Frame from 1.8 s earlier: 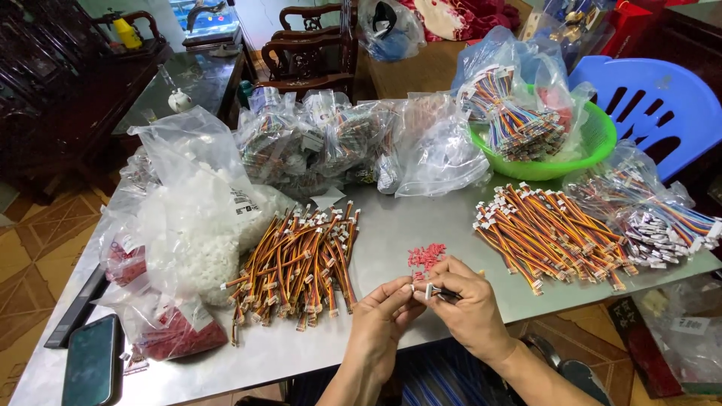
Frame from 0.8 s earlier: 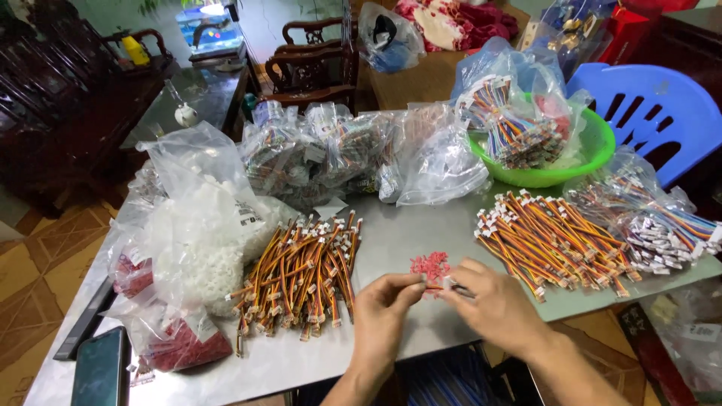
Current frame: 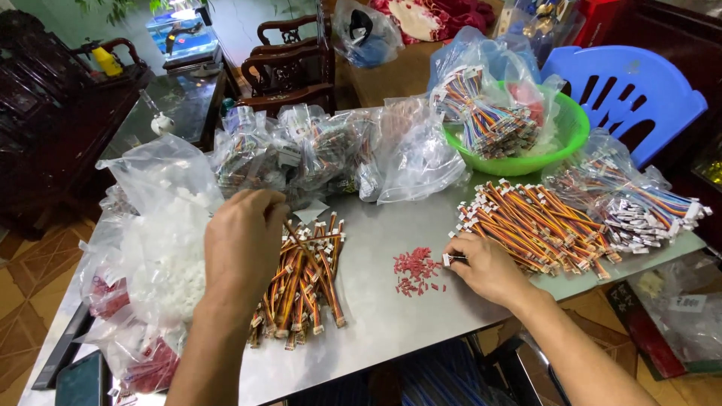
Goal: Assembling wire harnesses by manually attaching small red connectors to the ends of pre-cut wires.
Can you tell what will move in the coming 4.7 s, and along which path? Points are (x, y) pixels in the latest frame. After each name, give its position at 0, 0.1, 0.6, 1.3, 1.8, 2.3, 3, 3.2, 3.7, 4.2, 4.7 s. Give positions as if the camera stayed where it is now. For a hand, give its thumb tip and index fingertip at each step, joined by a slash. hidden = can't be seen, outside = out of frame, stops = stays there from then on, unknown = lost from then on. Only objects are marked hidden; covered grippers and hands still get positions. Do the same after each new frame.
small black tool with white connector tip: (453, 259) (451, 263) (450, 275) (426, 297) (426, 299) (432, 297) (419, 302) (419, 303) (420, 305) (419, 294) (404, 298)
orange wire harness with white plugs: (302, 247) (298, 218) (404, 248) (420, 285) (418, 293) (420, 291) (432, 282) (429, 288) stops
left hand: (282, 208)/(282, 206) (282, 208)/(281, 201) (365, 272)/(363, 259) (392, 291)/(391, 283) (403, 300)/(399, 285) (392, 289)/(395, 293) (392, 296)/(400, 303) (392, 295)/(398, 301) (393, 295)/(400, 301) (386, 292)/(392, 300) (395, 295)/(394, 311)
right hand: (455, 265)/(447, 258) (457, 266)/(449, 263) (447, 279)/(430, 263) (418, 293)/(402, 276) (428, 305)/(404, 285) (422, 298)/(408, 285) (402, 304)/(397, 300) (397, 305)/(395, 301) (400, 304)/(394, 299) (409, 309)/(401, 290) (403, 300)/(417, 313)

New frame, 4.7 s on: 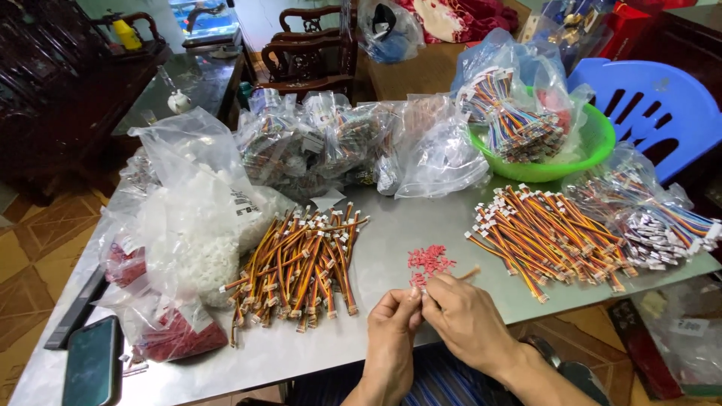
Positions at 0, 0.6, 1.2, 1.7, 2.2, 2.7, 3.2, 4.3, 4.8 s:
small black tool with white connector tip: (425, 293) (428, 291) (512, 246) (479, 281) (474, 278) (447, 299) (441, 300) (494, 249) (468, 266)
orange wire harness with white plugs: hidden hidden hidden hidden (415, 215) (459, 269) (455, 272) hidden hidden
left hand: (416, 290)/(414, 305) (417, 289)/(417, 304) (354, 250)/(344, 235) (307, 225)/(308, 223) (354, 239)/(361, 229) (410, 283)/(414, 272) (416, 288)/(416, 278) (399, 250)/(407, 234) (373, 236)/(381, 235)
right hand: (424, 295)/(438, 309) (430, 295)/(440, 307) (497, 256)/(502, 259) (466, 291)/(463, 285) (476, 283)/(454, 276) (453, 300)/(428, 276) (429, 296)/(414, 279) (483, 255)/(485, 251) (463, 275)/(457, 265)

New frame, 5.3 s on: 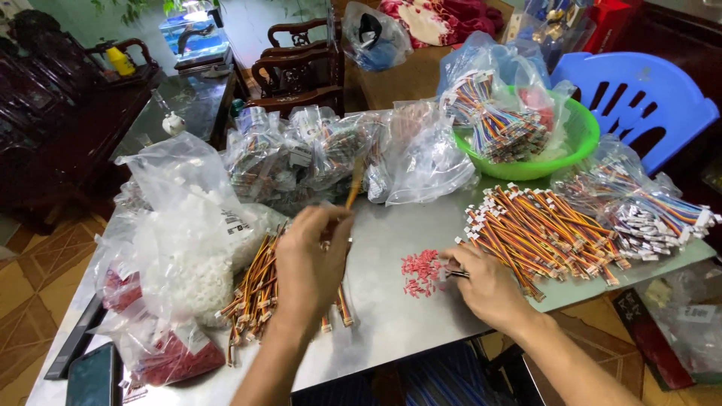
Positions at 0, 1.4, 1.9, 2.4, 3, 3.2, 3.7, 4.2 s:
small black tool with white connector tip: (453, 272) (425, 291) (421, 292) (490, 244) (453, 266) (460, 256) (428, 295) (420, 302)
orange wire harness with white plugs: (354, 189) (440, 278) (442, 277) hidden hidden hidden hidden hidden
orange wire harness with white plugs: hidden hidden hidden hidden hidden (326, 209) (428, 269) (439, 281)
left hand: (351, 221)/(352, 215) (404, 294)/(404, 285) (412, 295)/(413, 287) (359, 235)/(346, 226) (345, 212)/(352, 206) (331, 210)/(339, 204) (381, 287)/(383, 274) (398, 293)/(399, 282)
right hand: (460, 277)/(442, 264) (422, 292)/(436, 304) (420, 295)/(429, 306) (471, 257)/(482, 253) (458, 268)/(452, 265) (464, 259)/(449, 251) (424, 295)/(401, 277) (406, 302)/(392, 289)

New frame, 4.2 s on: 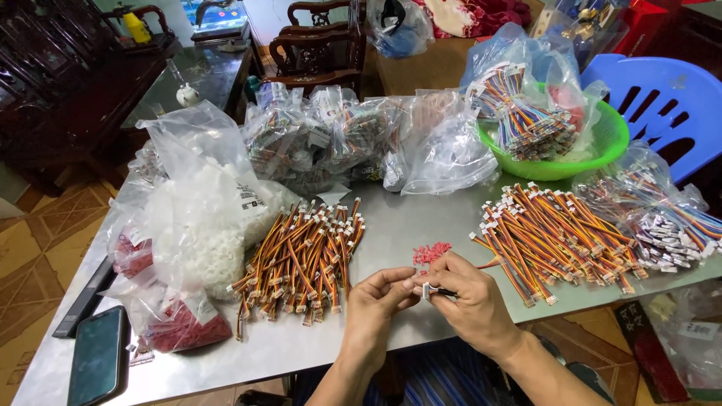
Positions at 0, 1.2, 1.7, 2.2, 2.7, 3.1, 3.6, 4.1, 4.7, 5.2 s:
small black tool with white connector tip: (437, 292) (440, 290) (436, 293) (427, 289) (478, 251) (491, 252) (473, 262) (476, 257) (453, 281) (433, 290)
orange wire harness with white plugs: (457, 273) (453, 275) (433, 282) (448, 280) hidden hidden hidden hidden hidden hidden
orange wire harness with white plugs: hidden hidden hidden hidden hidden hidden hidden (387, 221) (443, 272) (456, 272)
left hand: (414, 282)/(415, 271) (412, 283)/(406, 267) (414, 286)/(409, 268) (420, 287)/(412, 268) (405, 263)/(401, 251) (339, 247)/(332, 234) (342, 240)/(338, 234) (388, 230)/(388, 226) (397, 273)/(398, 264) (408, 281)/(407, 272)
right hand: (422, 291)/(409, 277) (431, 289)/(415, 275) (422, 293)/(406, 274) (430, 288)/(446, 302) (467, 259)/(474, 270) (483, 264)/(480, 254) (473, 269)/(467, 261) (481, 262)/(467, 252) (451, 285)/(425, 264) (429, 288)/(414, 279)

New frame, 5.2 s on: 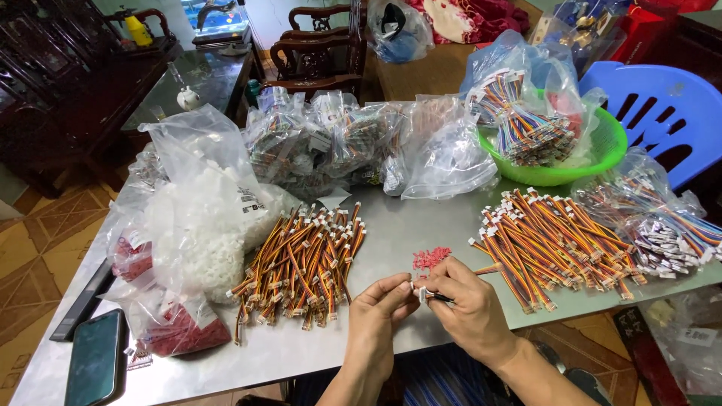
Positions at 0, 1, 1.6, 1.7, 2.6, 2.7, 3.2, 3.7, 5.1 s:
small black tool with white connector tip: (433, 295) (431, 283) (501, 256) (488, 262) (470, 264) (469, 265) (475, 259) (481, 270) (424, 290)
orange wire harness with white plugs: (457, 277) (449, 263) (512, 286) hidden hidden hidden hidden hidden hidden
orange wire harness with white plugs: hidden hidden hidden hidden hidden hidden (276, 223) (416, 252) (449, 283)
left hand: (409, 286)/(408, 277) (413, 285)/(411, 278) (320, 228)/(320, 223) (316, 226)/(312, 224) (299, 205)/(311, 206) (314, 221)/(313, 217) (299, 194)/(299, 185) (368, 254)/(367, 243) (417, 290)/(419, 283)
right hand: (429, 294)/(414, 284) (418, 294)/(428, 275) (490, 267)/(491, 257) (481, 275)/(480, 263) (480, 270)/(467, 265) (477, 269)/(466, 265) (477, 266)/(466, 255) (462, 268)/(460, 252) (425, 292)/(437, 304)

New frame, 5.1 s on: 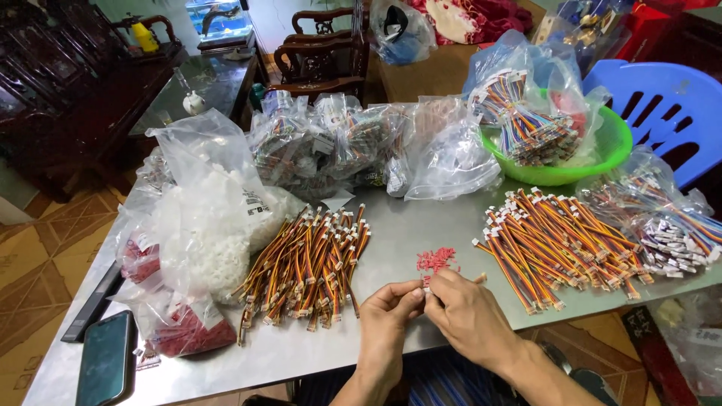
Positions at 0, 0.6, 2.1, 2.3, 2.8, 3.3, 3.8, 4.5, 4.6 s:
small black tool with white connector tip: (429, 291) (510, 249) (468, 285) (447, 297) (440, 301) (431, 294) (502, 257) (469, 276) (465, 276)
orange wire harness with white plugs: (453, 284) (514, 284) hidden hidden hidden hidden hidden hidden hidden
orange wire harness with white plugs: hidden hidden (445, 274) (464, 274) (455, 286) (457, 284) hidden hidden hidden
left hand: (422, 291)/(423, 284) (354, 247)/(346, 234) (403, 284)/(404, 274) (414, 289)/(413, 279) (417, 291)/(416, 283) (428, 296)/(428, 288) (386, 275)/(374, 252) (382, 269)/(381, 262) (381, 261)/(383, 255)
right hand: (430, 293)/(442, 305) (493, 266)/(505, 250) (445, 286)/(441, 269) (447, 298)/(429, 281) (424, 303)/(412, 280) (431, 293)/(447, 308) (493, 265)/(501, 262) (469, 283)/(455, 272) (468, 282)/(457, 273)

